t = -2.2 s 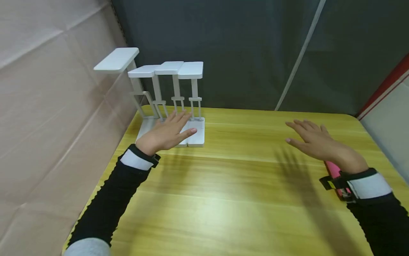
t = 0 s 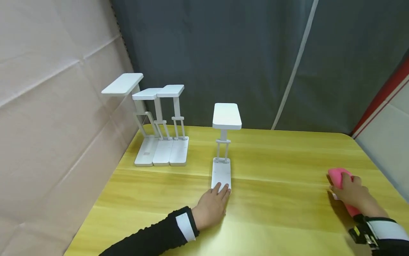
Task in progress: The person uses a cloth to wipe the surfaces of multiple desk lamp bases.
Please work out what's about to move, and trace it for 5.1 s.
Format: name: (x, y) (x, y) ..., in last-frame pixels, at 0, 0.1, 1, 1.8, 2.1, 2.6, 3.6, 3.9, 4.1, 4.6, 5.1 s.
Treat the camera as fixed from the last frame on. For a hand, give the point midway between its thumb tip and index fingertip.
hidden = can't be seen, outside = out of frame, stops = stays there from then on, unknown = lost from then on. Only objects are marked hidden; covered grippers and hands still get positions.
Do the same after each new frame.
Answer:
white folding desk lamp: hidden (225, 143) (236, 154) stops
rolled pink cloth: (344, 186) (344, 186) hidden (241, 184) (241, 198) (244, 209) (242, 209) (255, 195) (263, 171) (254, 183) (259, 210)

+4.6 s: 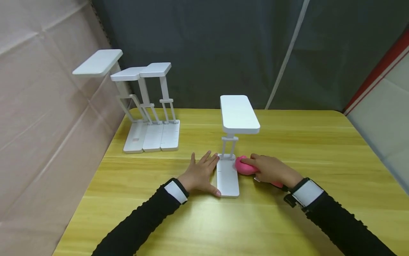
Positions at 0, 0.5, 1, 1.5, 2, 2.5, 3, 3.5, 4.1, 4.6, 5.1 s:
rolled pink cloth: (249, 167) (255, 194) (245, 159) (252, 181) (248, 210) (228, 209) (250, 206) (226, 212) (248, 208) (231, 165) (237, 189)
right hand: (250, 170) (259, 194) (251, 161) (254, 182) (248, 209) (233, 210) (254, 210) (232, 213) (250, 204) (235, 166) (240, 189)

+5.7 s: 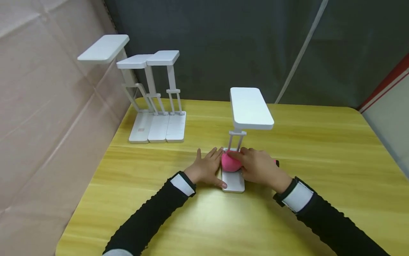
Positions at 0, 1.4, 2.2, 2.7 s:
rolled pink cloth: (233, 162) (252, 172) (255, 152) (257, 177)
right hand: (238, 164) (254, 173) (260, 154) (260, 175)

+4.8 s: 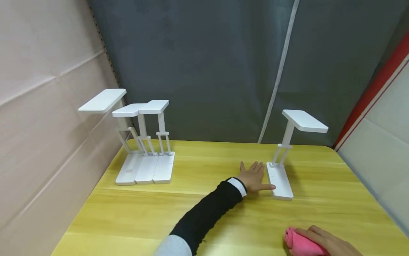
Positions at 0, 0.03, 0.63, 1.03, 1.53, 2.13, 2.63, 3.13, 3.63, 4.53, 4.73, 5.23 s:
white folding desk lamp: (162, 133) (162, 133) (162, 133) (164, 133) (178, 147) (218, 167) (225, 169) stops
rolled pink cloth: (305, 244) (305, 243) (282, 236) (280, 236) (272, 232) (267, 230) (232, 201) (231, 220) (231, 234) (218, 217) (222, 226) (231, 199)
left hand: (270, 178) (266, 178) (166, 168) (168, 170) (184, 188) (218, 216) (217, 215) (217, 215) (216, 215) (215, 211) unknown
right hand: (303, 248) (302, 247) (287, 241) (283, 237) (275, 233) (269, 230) (236, 201) (234, 219) (233, 227) (222, 216) (226, 225) (234, 204)

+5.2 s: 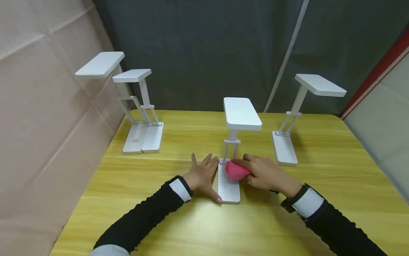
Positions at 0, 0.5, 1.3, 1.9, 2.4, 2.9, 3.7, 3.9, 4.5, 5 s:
rolled pink cloth: (239, 170) (241, 182) (250, 164) (249, 175) (255, 200) (250, 164) (252, 195) (253, 214) (223, 212) (241, 213)
right hand: (241, 174) (243, 182) (251, 166) (252, 175) (257, 197) (254, 165) (255, 195) (254, 210) (230, 215) (248, 215)

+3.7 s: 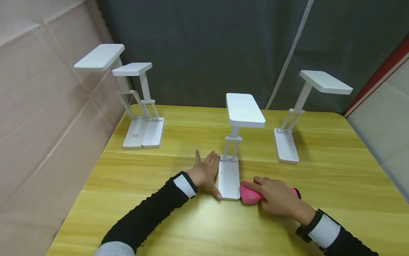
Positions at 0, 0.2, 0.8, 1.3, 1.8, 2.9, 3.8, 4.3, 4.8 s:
rolled pink cloth: (253, 193) (254, 212) (223, 210) (241, 211) (216, 209) (239, 168) (247, 193) (228, 172) (234, 195)
right hand: (256, 193) (255, 209) (230, 213) (248, 213) (221, 211) (244, 167) (243, 190) (230, 172) (236, 195)

